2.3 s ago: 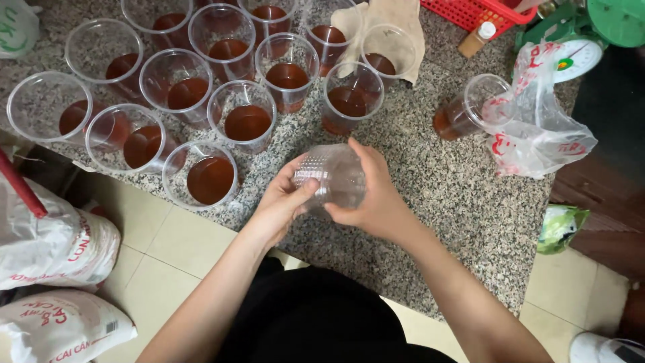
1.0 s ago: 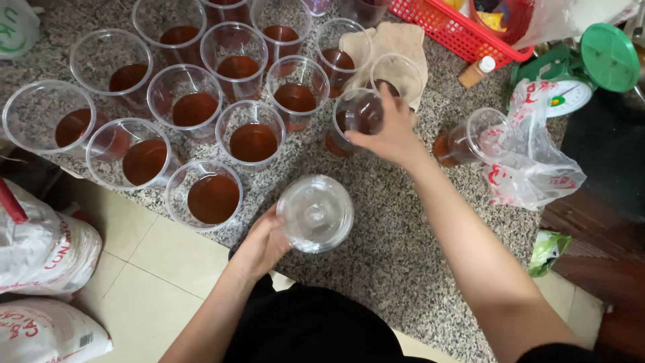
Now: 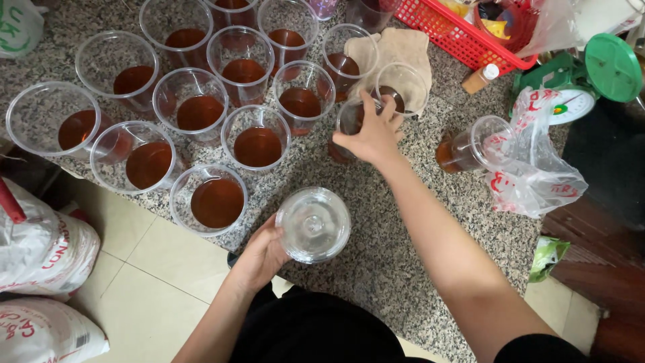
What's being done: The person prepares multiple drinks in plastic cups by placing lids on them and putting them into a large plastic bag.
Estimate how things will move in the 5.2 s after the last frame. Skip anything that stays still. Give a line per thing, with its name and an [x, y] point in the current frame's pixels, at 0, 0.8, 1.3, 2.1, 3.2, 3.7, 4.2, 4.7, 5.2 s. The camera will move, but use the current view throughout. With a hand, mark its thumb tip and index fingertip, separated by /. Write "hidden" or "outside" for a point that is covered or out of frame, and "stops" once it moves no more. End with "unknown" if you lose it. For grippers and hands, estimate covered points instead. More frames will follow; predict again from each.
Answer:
stack of clear plastic lids: [312, 225] [316, 226] [316, 228] [325, 225] [357, 192] [341, 189] [324, 193] [325, 197] [324, 202]
clear plastic cup of tea: [353, 129] [353, 129] [347, 135] [388, 165] [457, 186] stops
clear plastic lid: [363, 120] [358, 123] [355, 127] [396, 160] [476, 183] stops
clear plastic lid: hidden hidden hidden hidden [372, 191] [405, 88] [395, 82] stops
left hand: [283, 230]/[294, 205] [287, 231]/[297, 207] [288, 231]/[297, 209] [295, 228]/[311, 209] [336, 197]/[334, 177] [321, 190]/[315, 176] [301, 195]/[300, 184] [301, 199]/[304, 187] [302, 203]/[302, 192]
right hand: [330, 134]/[362, 92] [322, 132]/[351, 91] [321, 136]/[340, 102] [367, 176]/[400, 128] [343, 225]/[365, 156] [379, 115]/[422, 66] [372, 86]/[397, 53] [369, 89]/[400, 54] [368, 92]/[392, 55]

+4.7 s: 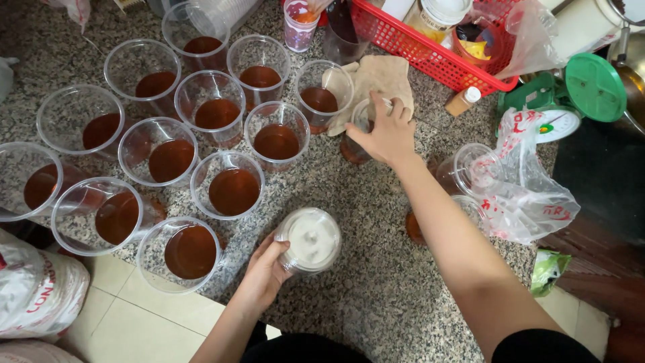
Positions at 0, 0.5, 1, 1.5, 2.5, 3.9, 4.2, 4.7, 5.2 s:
stack of clear plastic lids: [308, 240] [307, 246] [301, 254] [303, 255] [305, 262] stops
clear plastic cup of tea: [365, 132] [363, 133] [364, 180] [368, 236] [364, 235] [380, 254] [430, 267] [444, 273] [444, 273]
clear plastic lid: [374, 121] [371, 122] [371, 171] [372, 234] [367, 232] [387, 255] [439, 268] [456, 278] [456, 278]
left hand: [283, 246]/[287, 230] [283, 251]/[286, 235] [280, 257]/[281, 241] [283, 255]/[290, 248] [347, 236]/[340, 233] [317, 252]/[311, 242] [313, 270]/[287, 233] [316, 288]/[290, 231] [239, 306]/[232, 288]
right hand: [347, 128]/[376, 91] [346, 130]/[368, 91] [337, 185]/[365, 145] [344, 241]/[377, 202] [340, 251]/[358, 204] [362, 281]/[391, 221] [412, 276]/[459, 247] [378, 280]/[419, 250] [287, 295]/[292, 236]

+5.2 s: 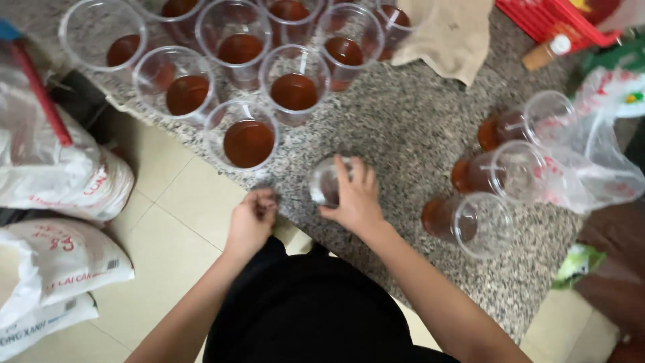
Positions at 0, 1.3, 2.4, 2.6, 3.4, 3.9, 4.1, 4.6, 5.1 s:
stack of clear plastic lids: [332, 183] [332, 183] [332, 183] [332, 183] [352, 189] [363, 183] [350, 156] [279, 76] [251, 58]
clear plastic cup of tea: [244, 138] [244, 138] [353, 207] [418, 253] [429, 271] stops
clear plastic lid: [336, 179] [255, 136] [353, 207] [421, 254] [442, 279] stops
clear plastic lid: hidden hidden hidden hidden hidden hidden hidden [303, 104] [276, 90]
left hand: [276, 210]/[273, 193] [224, 140]/[240, 149] [264, 182]/[267, 178] [317, 189]/[314, 180] [341, 165]/[325, 167] [352, 165]/[349, 162] [339, 158]/[342, 144] [260, 102]/[280, 80] [237, 72]/[271, 67]
right hand: [322, 210]/[337, 156] [232, 153]/[236, 107] [312, 228]/[356, 172] [379, 254]/[434, 222] [354, 197]/[382, 194] [369, 187]/[390, 168] [365, 161]/[383, 146] [259, 123]/[335, 84] [223, 108]/[307, 70]

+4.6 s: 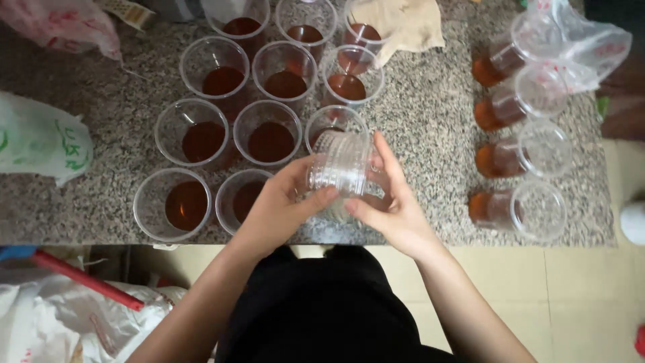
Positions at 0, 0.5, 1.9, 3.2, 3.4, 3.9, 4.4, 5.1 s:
stack of clear plastic lids: [341, 166] [315, 169] [232, 166] [247, 174] [256, 174] [303, 170] [314, 174] [329, 169]
clear plastic cup of tea: [336, 125] [336, 125] [336, 125] [327, 147] [351, 156] [445, 85] [457, 37] [469, 35]
beige cloth: [400, 24] [400, 24] [400, 24] [400, 24] [400, 24] [400, 24] [400, 24] [404, 10]
clear plastic lid: [363, 169] [336, 175] [336, 148] [328, 145] [356, 151] [455, 76] [467, 27] [481, 23]
left hand: [336, 195]/[326, 160] [312, 189]/[308, 154] [195, 156]/[210, 161] [212, 165]/[223, 169] [218, 168]/[228, 171] [270, 161]/[287, 161] [292, 191]/[291, 180] [300, 165]/[311, 157]
right hand: [341, 210]/[376, 135] [309, 220]/[349, 140] [306, 171]/[322, 120] [305, 173]/[309, 126] [330, 177]/[344, 125] [420, 96]/[454, 51] [428, 46]/[465, 6] [392, 69]/[382, 69]

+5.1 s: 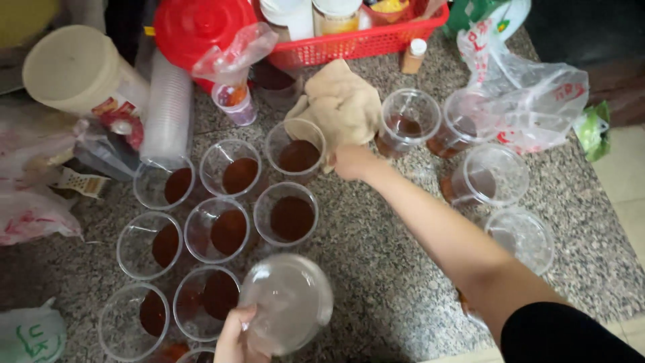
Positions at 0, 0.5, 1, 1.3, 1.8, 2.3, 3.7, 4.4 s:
stack of clear plastic lids: [285, 304] [291, 302] [296, 300] [300, 299] [284, 297] [284, 308] [216, 291] [226, 290]
beige cloth: [338, 107] [337, 90] [366, 81] [353, 89] stops
clear plastic lid: hidden hidden hidden hidden [288, 301] [302, 308] [284, 200] [286, 205]
right hand: [340, 163]/[332, 164] [319, 114]/[332, 102] [331, 95]/[336, 95] [330, 142]/[331, 134] [289, 351]/[284, 254] [285, 356]/[295, 257] [269, 231]/[269, 176] [266, 231]/[261, 191]

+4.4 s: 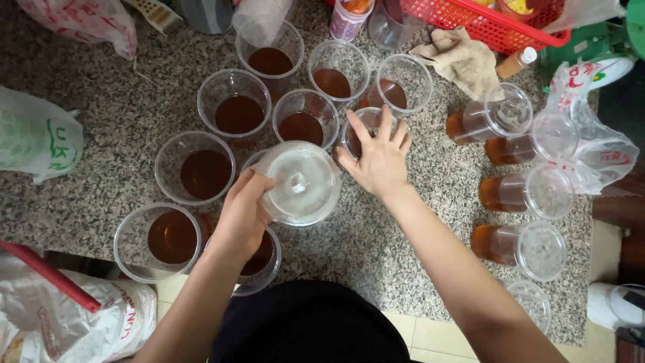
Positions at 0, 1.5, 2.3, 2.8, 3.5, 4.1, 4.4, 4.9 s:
stack of clear plastic lids: [296, 185] [308, 189] [324, 203] [342, 198] [353, 193] [312, 179] [295, 173] [291, 174]
clear plastic cup of tea: [365, 138] [367, 131] [461, 156] [491, 159] stops
clear plastic lid: [370, 134] [369, 127] [469, 151] [499, 157] stops
clear plastic lid: hidden hidden hidden hidden [376, 198] [403, 120] [391, 76] [391, 72]
left hand: [272, 181]/[265, 163] [280, 186]/[284, 171] [297, 198]/[307, 188] [322, 190]/[323, 185] [344, 199]/[332, 172] [299, 186]/[284, 156] [275, 181]/[271, 158] [271, 181]/[265, 160]
right hand: [336, 150]/[348, 111] [337, 149]/[371, 99] [438, 159]/[477, 131] [409, 181]/[432, 140] [351, 228]/[383, 153] [373, 139]/[405, 93] [377, 101]/[406, 48] [371, 67]/[383, 43]

